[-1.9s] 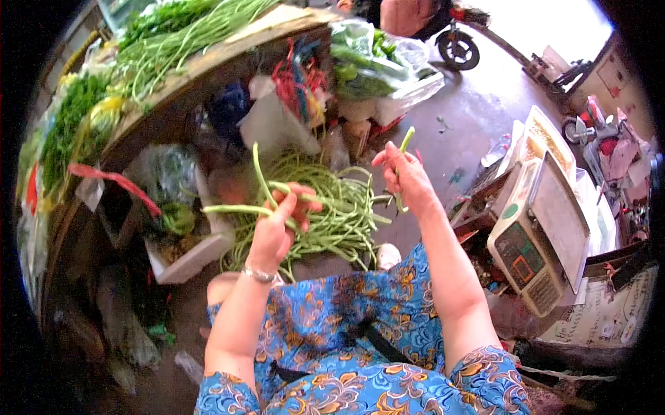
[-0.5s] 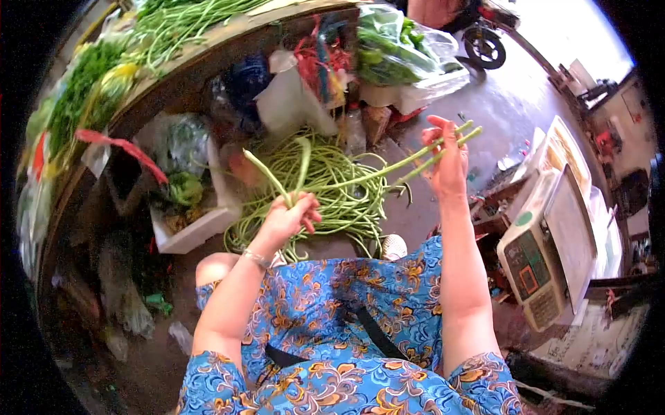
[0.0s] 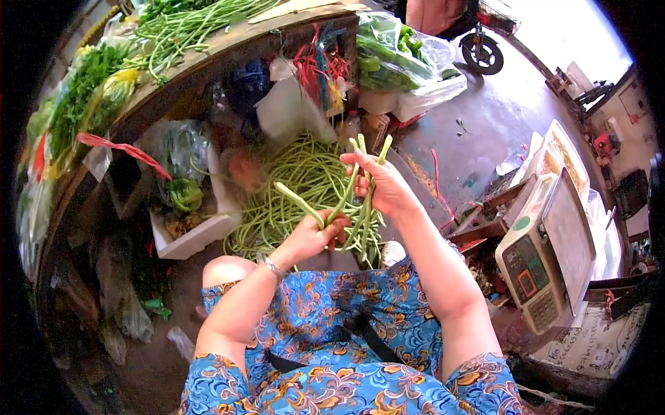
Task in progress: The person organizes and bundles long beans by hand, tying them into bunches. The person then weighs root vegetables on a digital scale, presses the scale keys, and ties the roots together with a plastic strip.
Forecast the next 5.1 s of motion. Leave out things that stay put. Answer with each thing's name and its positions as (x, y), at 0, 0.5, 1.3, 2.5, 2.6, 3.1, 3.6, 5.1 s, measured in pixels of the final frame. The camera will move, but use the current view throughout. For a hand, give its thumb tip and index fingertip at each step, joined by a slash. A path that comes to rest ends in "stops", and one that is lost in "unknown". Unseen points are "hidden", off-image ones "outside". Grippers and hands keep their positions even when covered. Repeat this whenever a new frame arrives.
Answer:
bunch of long green beans: (366, 192) (340, 196) (329, 199) (326, 208) (324, 208) (326, 207) (326, 213) (332, 215)
left hand: (345, 222)/(347, 225) (338, 247)/(352, 229) (347, 212)/(328, 174) (324, 200)/(319, 190) (323, 203)/(318, 198) (325, 200)/(324, 199) (330, 210)/(328, 205) (332, 209)/(334, 200)
right hand: (360, 152)/(346, 160) (321, 213)/(319, 193) (323, 219)/(314, 213) (317, 218)/(320, 206) (315, 219)/(319, 205) (314, 221)/(318, 212) (316, 228)/(320, 228) (321, 226)/(325, 230)

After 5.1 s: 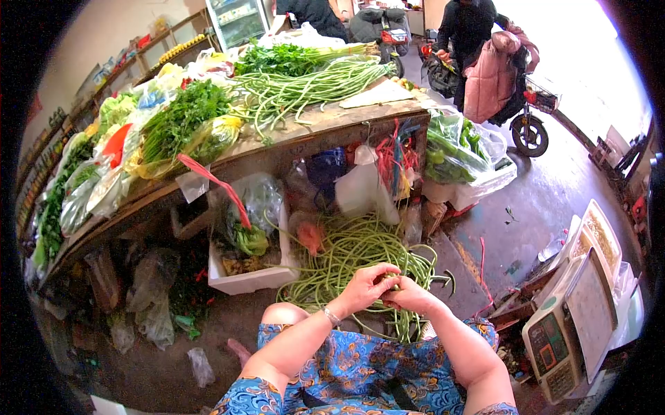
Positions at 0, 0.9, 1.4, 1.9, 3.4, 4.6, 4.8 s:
bunch of long green beans: (393, 286) (393, 285) (393, 286) (394, 287) (474, 252) (404, 264) (407, 261)
left hand: (396, 281)/(397, 274) (394, 284)/(397, 277) (394, 282)/(395, 276) (394, 283)/(396, 276) (381, 256)/(388, 253) (392, 281)/(394, 263) (401, 286)/(396, 259)
right hand: (382, 294)/(384, 298) (382, 294)/(384, 293) (382, 292)/(383, 292) (383, 290)/(379, 289) (461, 248)/(456, 246) (410, 238)/(407, 238) (409, 241)/(409, 236)

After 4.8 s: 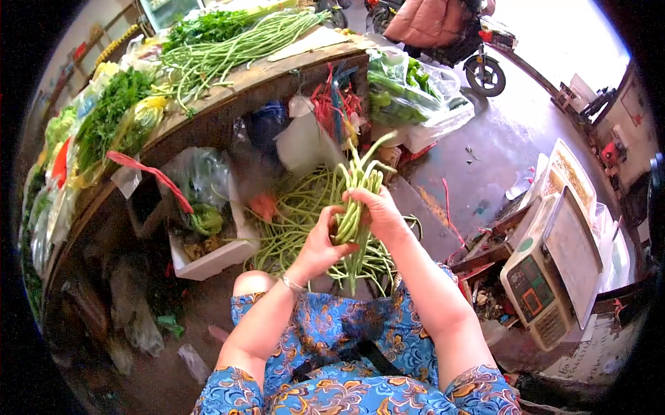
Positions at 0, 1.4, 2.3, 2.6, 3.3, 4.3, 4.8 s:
bunch of long green beans: (356, 213) (387, 207) (383, 214) (378, 211) (383, 218) (373, 220) (366, 237)
left hand: (354, 241)/(344, 212) (323, 208)/(325, 192) (339, 220)/(338, 208) (346, 226)/(345, 214) (339, 212)/(344, 210) (339, 218)/(346, 216) (360, 245)/(361, 252)
right hand: (354, 190)/(354, 185) (384, 172)/(377, 172) (372, 189)/(364, 178) (371, 181)/(365, 180) (382, 178)/(371, 186) (370, 183)/(365, 189) (355, 204)/(344, 207)

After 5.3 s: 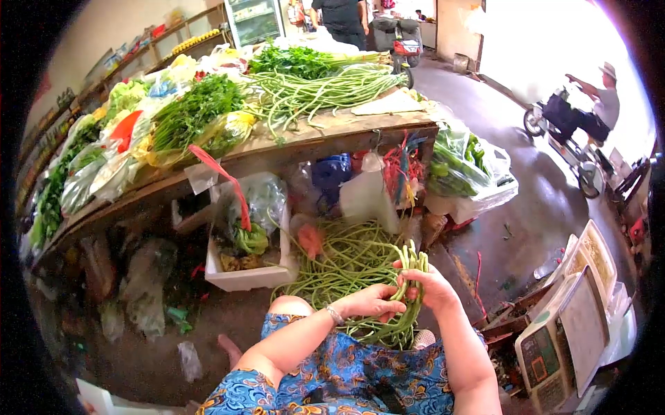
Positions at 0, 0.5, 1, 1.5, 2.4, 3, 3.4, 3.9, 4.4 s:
bunch of long green beans: (412, 288) (404, 291) (380, 312) (422, 271) (454, 264) (449, 271) (398, 298) (453, 264) (471, 265)
left hand: (404, 308)/(403, 308) (381, 257)/(397, 274) (364, 240)/(378, 240) (378, 260)/(388, 256) (383, 287)/(390, 286) (363, 251)/(369, 252) (371, 251)/(379, 249) (347, 248)/(351, 248) (331, 244)/(336, 245)
right hand: (406, 271)/(399, 264) (395, 291)/(391, 280) (374, 325)/(365, 310) (422, 243)/(412, 243) (475, 234)/(463, 222) (458, 236)/(450, 237) (395, 264)/(385, 271) (470, 235)/(469, 229) (495, 236)/(492, 230)

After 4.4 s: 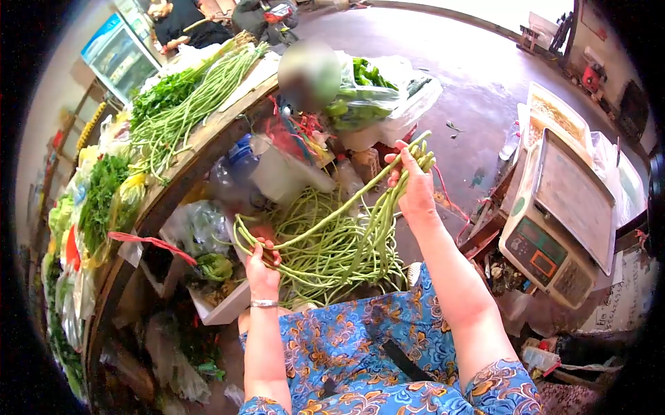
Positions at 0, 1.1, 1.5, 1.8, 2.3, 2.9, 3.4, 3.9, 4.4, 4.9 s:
bunch of long green beans: (395, 192) (338, 243) (340, 230) (341, 258) (346, 224) (394, 192) (396, 208) (430, 275) (419, 231) (414, 207)
left hand: (255, 242)/(261, 240) (308, 239)/(316, 237) (281, 234)/(293, 231) (233, 230)/(246, 223) (279, 245)/(294, 248) (294, 250)/(305, 254) (302, 259)/(299, 255) (325, 263)/(324, 260) (371, 253)/(372, 226) (356, 228)/(356, 224)
right hand: (406, 149)/(400, 144) (310, 226)/(312, 224) (327, 200)/(327, 208) (315, 250)/(318, 254) (337, 192)/(335, 193) (396, 153)/(394, 153) (402, 161)/(395, 164) (504, 209)/(495, 220) (457, 197)/(450, 205) (424, 183)/(419, 193)

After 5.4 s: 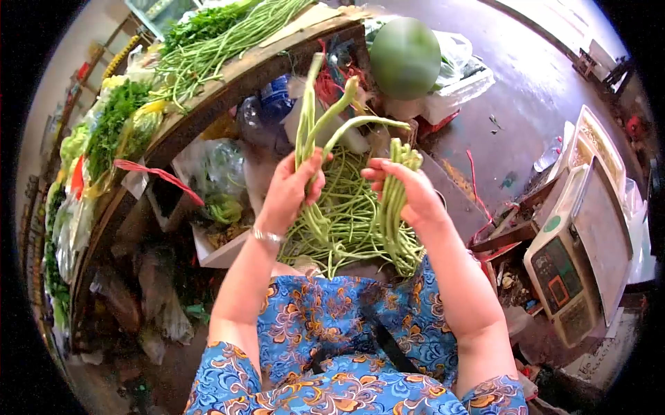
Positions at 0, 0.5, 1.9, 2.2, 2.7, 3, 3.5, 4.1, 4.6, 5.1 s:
bunch of long green beans: (395, 197) (398, 187) (368, 216) (362, 221) (376, 207) (371, 204) (389, 194) (372, 203) (387, 191) (405, 216)
left hand: (316, 155)/(328, 158) (316, 202)/(324, 197) (323, 207)/(331, 203) (326, 206)/(328, 198) (323, 196)/(329, 194) (330, 201)/(335, 195) (340, 210)/(344, 212) (352, 219)/(360, 212) (350, 224)/(356, 204) (358, 242)/(365, 209)
right hand: (387, 162)/(375, 162) (398, 147)/(393, 147) (352, 218)/(345, 213) (337, 215)/(339, 215) (358, 181)/(359, 183) (355, 186)/(358, 168) (384, 159)/(383, 153) (355, 184)/(357, 174) (390, 159)/(376, 154) (410, 177)/(400, 145)

